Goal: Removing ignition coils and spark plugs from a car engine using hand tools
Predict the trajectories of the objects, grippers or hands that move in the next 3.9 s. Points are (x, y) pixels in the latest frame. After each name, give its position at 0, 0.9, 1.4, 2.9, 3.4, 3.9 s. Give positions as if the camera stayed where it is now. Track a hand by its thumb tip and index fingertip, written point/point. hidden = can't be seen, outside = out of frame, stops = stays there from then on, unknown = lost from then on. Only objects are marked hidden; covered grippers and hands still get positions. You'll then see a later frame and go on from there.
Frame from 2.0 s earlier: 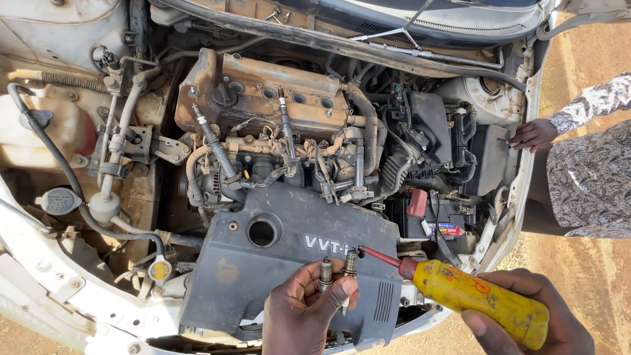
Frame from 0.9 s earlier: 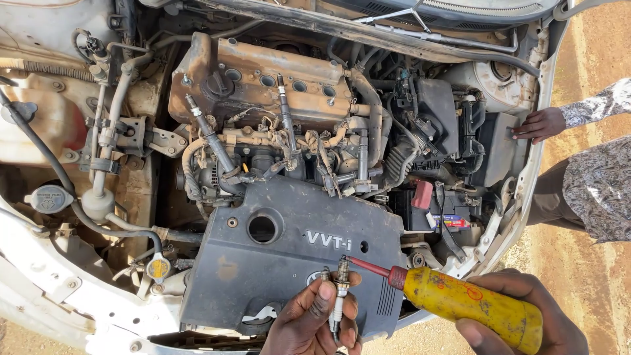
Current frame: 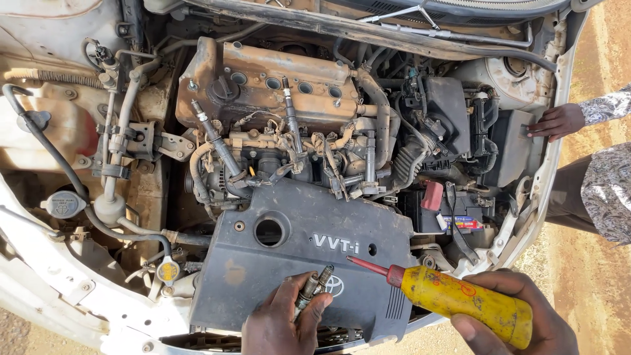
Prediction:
yellow oil bottle with red nozzle: (460, 301) (422, 289) (418, 285) (415, 280) (419, 278) (422, 269)
spark plug: (319, 283) (305, 273) (305, 271) (306, 266) (308, 264) (314, 163)
spark plug: (307, 291) (291, 285) (292, 281) (294, 273) (294, 271) (306, 169)
left hand: (327, 294)/(310, 270) (313, 284)/(302, 260) (314, 280)/(303, 259) (311, 274)/(305, 253) (312, 273)/(305, 252) (308, 177)/(304, 168)
right hand: (457, 310)/(468, 286) (422, 302)/(429, 276) (420, 298)/(428, 272) (416, 293)/(422, 269) (420, 290)/(426, 265) (419, 276)/(426, 258)

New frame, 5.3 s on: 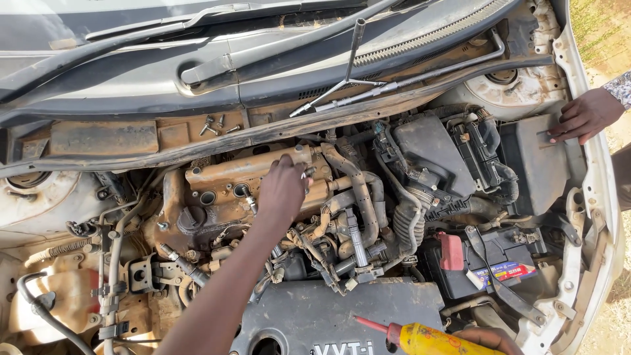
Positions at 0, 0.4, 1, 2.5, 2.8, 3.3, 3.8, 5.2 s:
yellow oil bottle with red nozzle: hidden (453, 341) outside outside outside outside outside outside
spark plug: hidden (303, 307) (299, 338) stops
left hand: (304, 185)/(299, 177) (313, 315)/(306, 284) (289, 348)/(296, 316) outside/(297, 319) outside/(297, 320) outside/(296, 321) (293, 350)/(297, 317) outside/(294, 321)

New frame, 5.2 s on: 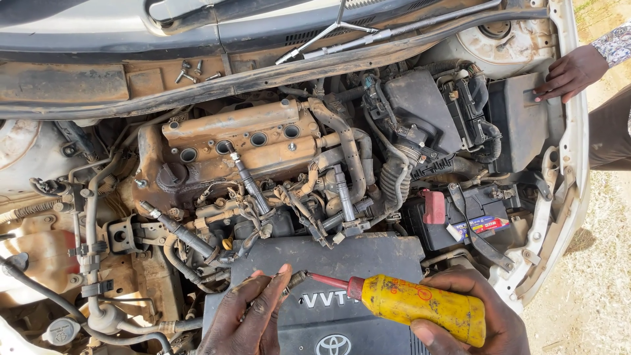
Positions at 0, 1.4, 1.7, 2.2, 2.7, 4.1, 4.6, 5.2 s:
yellow oil bottle with red nozzle: (418, 304) (419, 304) (423, 304) (418, 303) (425, 292) (422, 278) stops
spark plug: (233, 154) (233, 154) (233, 154) (233, 154) (233, 154) hidden (229, 146) (233, 137)
left hand: (276, 305)/(286, 268) (279, 299)/(287, 266) (279, 297)/(285, 266) (282, 301)/(287, 266) (283, 285)/(282, 252) (231, 130)/(236, 127) (233, 149)/(231, 158) (237, 148)/(228, 141)
right hand: (417, 316)/(424, 287) (417, 317)/(425, 287) (421, 317)/(429, 288) (417, 317)/(424, 287) (426, 303)/(433, 277) (530, 66)/(518, 62) unknown

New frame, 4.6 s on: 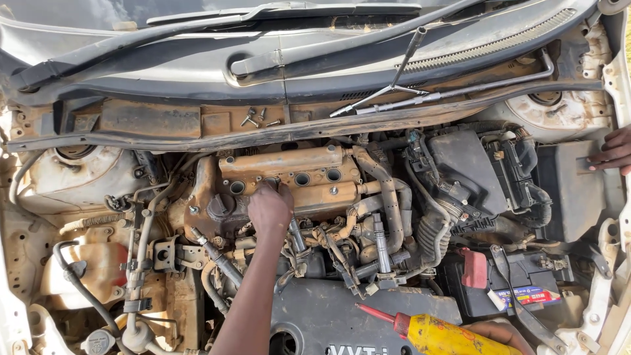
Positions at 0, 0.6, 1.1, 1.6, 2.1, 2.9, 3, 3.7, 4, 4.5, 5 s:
yellow oil bottle with red nozzle: (457, 342) (458, 340) (468, 340) outside outside outside outside outside stops
spark plug: (275, 184) (281, 177) (289, 206) (331, 352) outside (330, 347) (324, 342) (323, 348) stops
left hand: (279, 188)/(276, 195) (284, 188)/(276, 180) (294, 216)/(288, 195) (330, 348)/(330, 313) outside/(321, 325) outside/(320, 318) (315, 353)/(313, 315) (304, 348)/(313, 325) (303, 350)/(312, 325) (303, 350)/(313, 326) (301, 349)/(308, 323)

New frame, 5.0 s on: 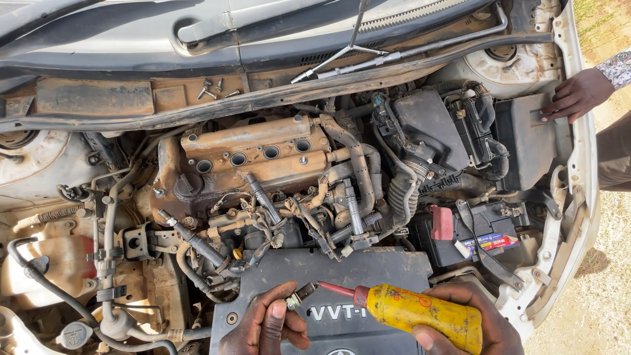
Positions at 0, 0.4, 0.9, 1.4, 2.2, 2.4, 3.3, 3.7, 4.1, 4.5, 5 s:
yellow oil bottle with red nozzle: (420, 314) (421, 309) (436, 306) (435, 301) (426, 294) (429, 296) (439, 289) (421, 303) stops
spark plug: (298, 296) (297, 292) (237, 155) hidden hidden hidden hidden hidden hidden hidden hidden
spark plug: (170, 219) (170, 219) (170, 219) (170, 219) (168, 218) (168, 218) (230, 236) (294, 285) (295, 283) (296, 285) (283, 288)
left hand: (282, 303)/(288, 282) (280, 297)/(292, 281) (233, 155)/(230, 153) (226, 162)/(229, 158) (176, 216)/(173, 230) (174, 222)/(164, 233) (238, 238)/(230, 220) (282, 296)/(283, 274) (281, 297)/(284, 275) (283, 297)/(285, 275) (292, 295)/(281, 276)
right hand: (418, 325)/(426, 297) (421, 316)/(426, 291) (434, 319)/(444, 289) (435, 316)/(443, 287) (427, 307)/(427, 279) (446, 302)/(433, 281) (437, 299)/(446, 272) (418, 319)/(430, 285) (414, 321)/(426, 288) (411, 320)/(423, 292) (417, 317)/(427, 289)

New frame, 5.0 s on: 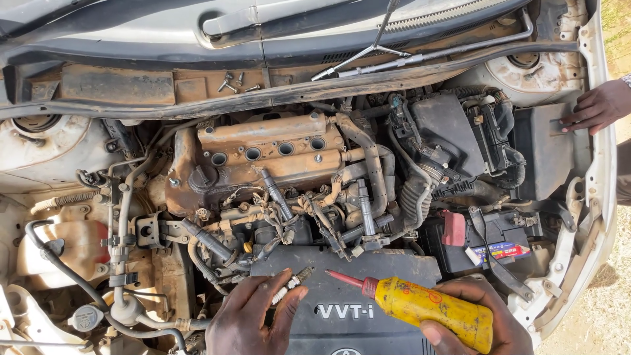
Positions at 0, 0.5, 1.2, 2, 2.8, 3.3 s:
yellow oil bottle with red nozzle: (429, 311) (409, 316) (408, 318) (414, 312) stops
left hand: (301, 291)/(291, 272) (292, 293)/(291, 307) (294, 296)/(293, 297) (296, 288)/(298, 290) (295, 289)/(290, 262) (293, 286)/(292, 265)
right hand: (426, 320)/(437, 293) (405, 327)/(419, 299) (406, 328)/(417, 302) (413, 322)/(423, 296) (418, 315)/(429, 291) (416, 317)/(426, 293)

